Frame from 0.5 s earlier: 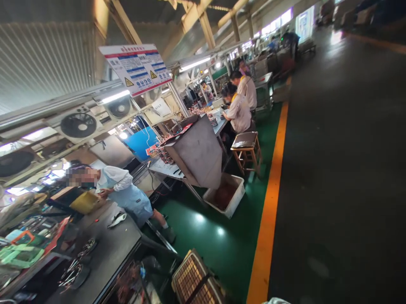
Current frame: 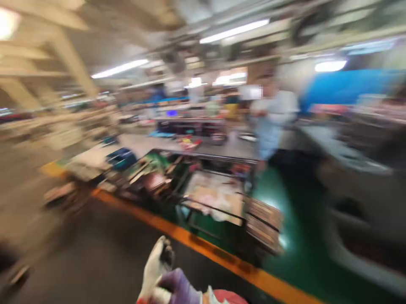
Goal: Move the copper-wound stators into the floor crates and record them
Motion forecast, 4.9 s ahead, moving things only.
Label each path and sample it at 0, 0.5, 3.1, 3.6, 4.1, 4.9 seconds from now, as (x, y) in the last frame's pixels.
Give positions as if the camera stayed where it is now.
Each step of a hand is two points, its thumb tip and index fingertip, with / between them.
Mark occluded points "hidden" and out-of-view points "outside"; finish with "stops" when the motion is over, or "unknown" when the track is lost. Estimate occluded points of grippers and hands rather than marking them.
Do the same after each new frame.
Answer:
copper-wound stator: hidden hidden (104, 136) hidden hidden (94, 151)
copper-wound stator: hidden hidden hidden hidden (107, 137) (102, 147)
left hand: (163, 244)/(163, 240) (64, 243)/(65, 245) (106, 132)/(107, 131) unknown

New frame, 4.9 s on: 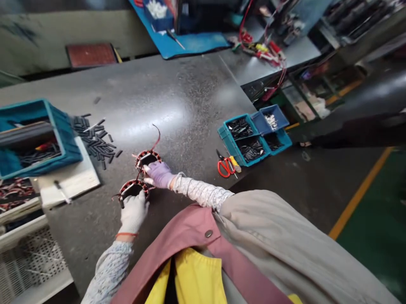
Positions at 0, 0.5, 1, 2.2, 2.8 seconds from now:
copper-wound stator: (148, 163) (158, 175) (158, 175) (162, 171) (145, 188)
left hand: (144, 203)/(140, 193) (152, 217)/(146, 209) (179, 217)/(179, 209) (169, 220)/(177, 216) (169, 218)/(177, 213)
right hand: (141, 182)/(141, 169) (239, 137)/(237, 136) (244, 130)/(250, 130) (165, 169)/(169, 167) (137, 189)/(143, 187)

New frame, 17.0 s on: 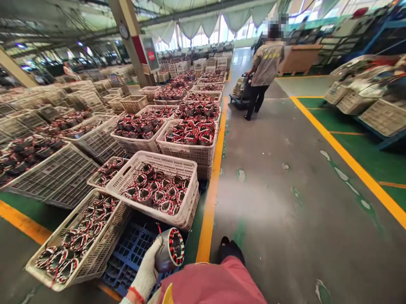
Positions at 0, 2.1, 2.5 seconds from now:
copper-wound stator: (169, 249) (229, 142) (237, 147)
left hand: (165, 239)/(170, 238) (227, 144)/(225, 146) (232, 150)/(228, 153)

